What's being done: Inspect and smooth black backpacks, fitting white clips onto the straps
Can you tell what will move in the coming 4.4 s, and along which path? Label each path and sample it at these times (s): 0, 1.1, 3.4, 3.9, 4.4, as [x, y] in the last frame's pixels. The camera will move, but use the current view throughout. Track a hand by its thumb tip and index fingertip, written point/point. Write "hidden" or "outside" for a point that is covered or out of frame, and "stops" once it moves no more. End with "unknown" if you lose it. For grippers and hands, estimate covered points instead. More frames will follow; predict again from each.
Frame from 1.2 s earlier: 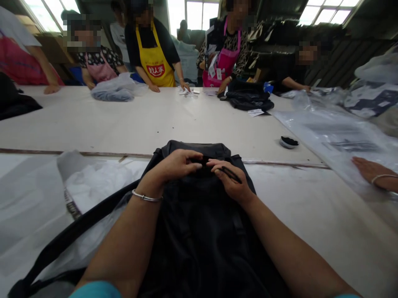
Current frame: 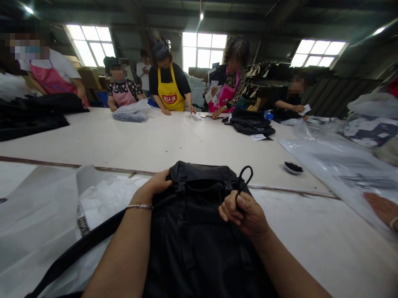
black backpack: [202, 236] [194, 240] [215, 205] [215, 208] [205, 228]
left hand: [171, 182]/[177, 173] [199, 203]/[206, 193] [210, 190]/[215, 181] [211, 191]/[215, 181] [213, 194]/[216, 183]
right hand: [238, 199]/[235, 211] [225, 199]/[216, 209] unknown

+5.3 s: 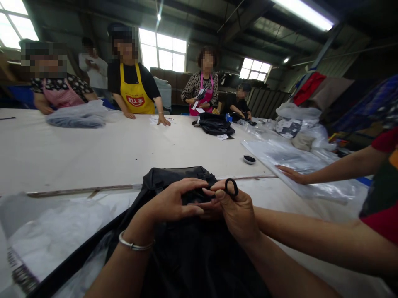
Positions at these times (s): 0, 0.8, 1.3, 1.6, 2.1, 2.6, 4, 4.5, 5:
black backpack: [187, 247] [186, 241] [191, 239] [190, 238] [188, 240] [186, 239] [188, 238] [189, 238] [186, 235]
left hand: [202, 212]/[208, 185] [194, 191]/[194, 190] [187, 187]/[186, 187] [187, 188]/[186, 188] [185, 187]/[185, 186] [185, 189]/[186, 190] [167, 190]/[177, 183] [175, 192]/[179, 180] [183, 185]/[185, 184]
right hand: [217, 192]/[213, 191] [187, 229]/[193, 249] [195, 190]/[193, 182] [199, 209]/[202, 205] [179, 205]/[179, 204] [187, 199]/[185, 206] [204, 217]/[199, 220] [201, 188]/[200, 192] [191, 169]/[190, 171]

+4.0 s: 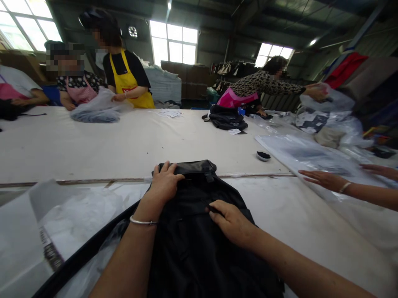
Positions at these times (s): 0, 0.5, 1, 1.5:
left hand: [176, 184]/[185, 178] [184, 187]/[187, 175] [192, 181]/[193, 179] [193, 177]/[189, 184]
right hand: [212, 214]/[207, 217] [210, 184]/[209, 188] [200, 164]/[199, 166] [196, 167]/[194, 169]

